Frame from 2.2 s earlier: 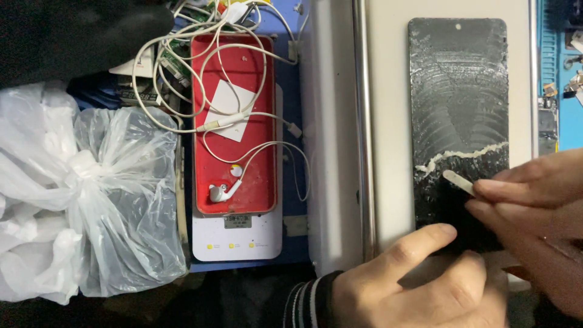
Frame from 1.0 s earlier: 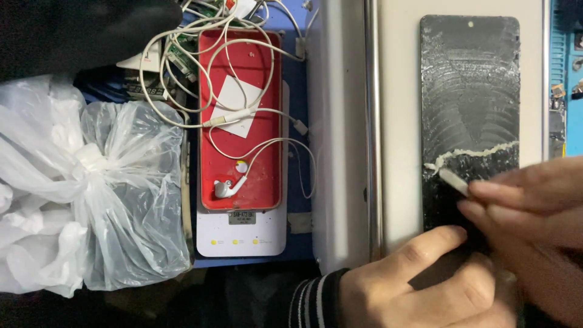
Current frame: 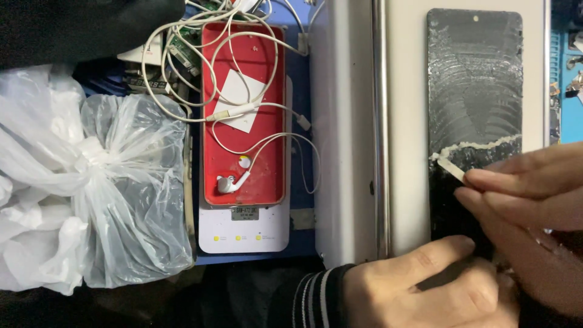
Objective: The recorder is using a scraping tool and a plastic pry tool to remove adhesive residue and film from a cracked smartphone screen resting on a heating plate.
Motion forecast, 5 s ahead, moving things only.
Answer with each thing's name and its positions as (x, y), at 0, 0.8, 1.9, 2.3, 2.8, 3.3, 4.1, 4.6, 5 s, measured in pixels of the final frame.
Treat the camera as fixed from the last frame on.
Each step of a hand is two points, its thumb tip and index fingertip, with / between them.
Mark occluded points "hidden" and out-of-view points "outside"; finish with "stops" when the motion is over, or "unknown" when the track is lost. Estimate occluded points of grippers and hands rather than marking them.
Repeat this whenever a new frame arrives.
thin flat metal scraping tool: (452, 169) (455, 182) (453, 195) (452, 193) (452, 184) (456, 173) (457, 172) (457, 182) (451, 165)
left hand: (493, 290)/(513, 293) (499, 290)/(515, 295) (499, 287)/(511, 292) (501, 281)/(511, 291) (498, 285)/(509, 290) (502, 283)/(510, 289) (502, 279)/(517, 285) stops
right hand: (459, 215)/(473, 219) (459, 217)/(479, 230) (460, 226)/(486, 241) (466, 217)/(479, 228) (463, 222)/(482, 229) (463, 214)/(479, 224) (467, 212)/(478, 222) (465, 222)/(482, 233) (461, 208)/(486, 224)

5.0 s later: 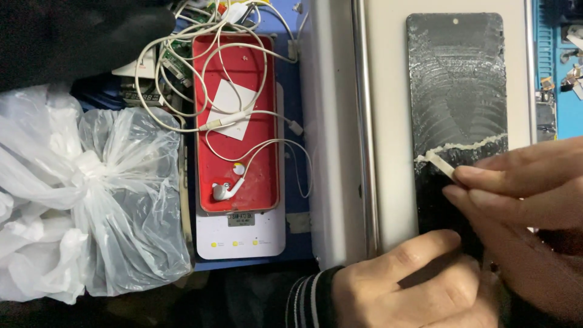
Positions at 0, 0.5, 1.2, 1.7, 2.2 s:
thin flat metal scraping tool: (442, 165) (449, 176) (459, 178) (443, 168) (457, 172)
right hand: (454, 209)/(478, 224) (457, 207)/(477, 221) (462, 215)/(468, 222) (466, 218)/(467, 222) (461, 215)/(481, 229)

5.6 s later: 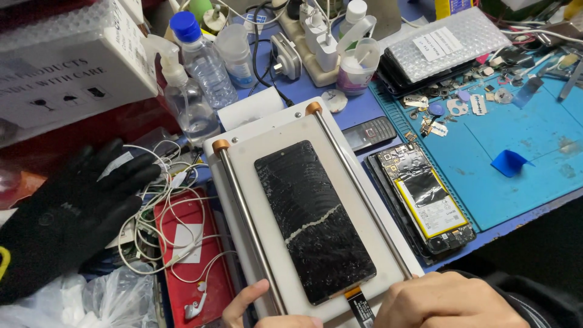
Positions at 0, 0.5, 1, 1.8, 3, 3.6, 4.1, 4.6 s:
thin flat metal scraping tool: hidden (491, 303) (420, 202) (429, 195) (457, 204) (439, 188) (441, 185) (444, 181)
left hand: (313, 323)/(320, 320) (412, 309)/(380, 290) (432, 283)/(453, 281) (431, 270)/(453, 273) (446, 245)/(464, 254) (442, 252)/(454, 252) (443, 254)/(457, 256) (445, 257)/(462, 257)
right hand: outside outside/(529, 314) (467, 247)/(446, 223) (458, 254)/(450, 238) (501, 241)/(475, 228) (478, 238)/(472, 238) (479, 217)/(495, 227) (479, 225)/(472, 213)

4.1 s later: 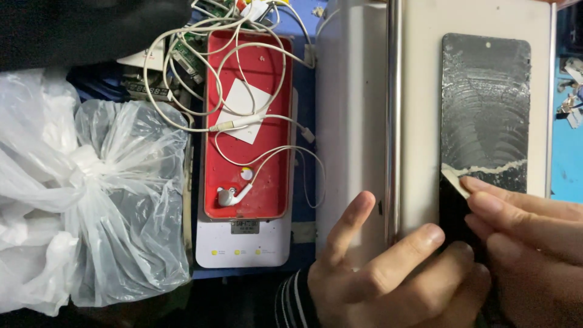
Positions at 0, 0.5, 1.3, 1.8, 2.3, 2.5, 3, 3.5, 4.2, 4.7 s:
thin flat metal scraping tool: (455, 183) (453, 179) (457, 177) (458, 177) (456, 180) (461, 184) (462, 183) (462, 184) (463, 194) (457, 184)
left hand: (471, 258)/(491, 260) (473, 261)/(497, 262) (478, 259)/(497, 259) (475, 257)/(494, 261) (478, 261)/(501, 263) (486, 261)/(506, 260) (482, 261)/(501, 260) (487, 261)/(501, 259) (486, 263)/(505, 265) (480, 257)/(499, 260)
right hand: (495, 218)/(513, 228) (489, 226)/(481, 213) (503, 224)/(490, 217) (499, 217)/(491, 242) (499, 233)/(484, 209) (504, 235)/(499, 245) (499, 220)/(494, 246) (505, 231)/(500, 242) (511, 243)/(492, 216) (506, 226)/(492, 225)

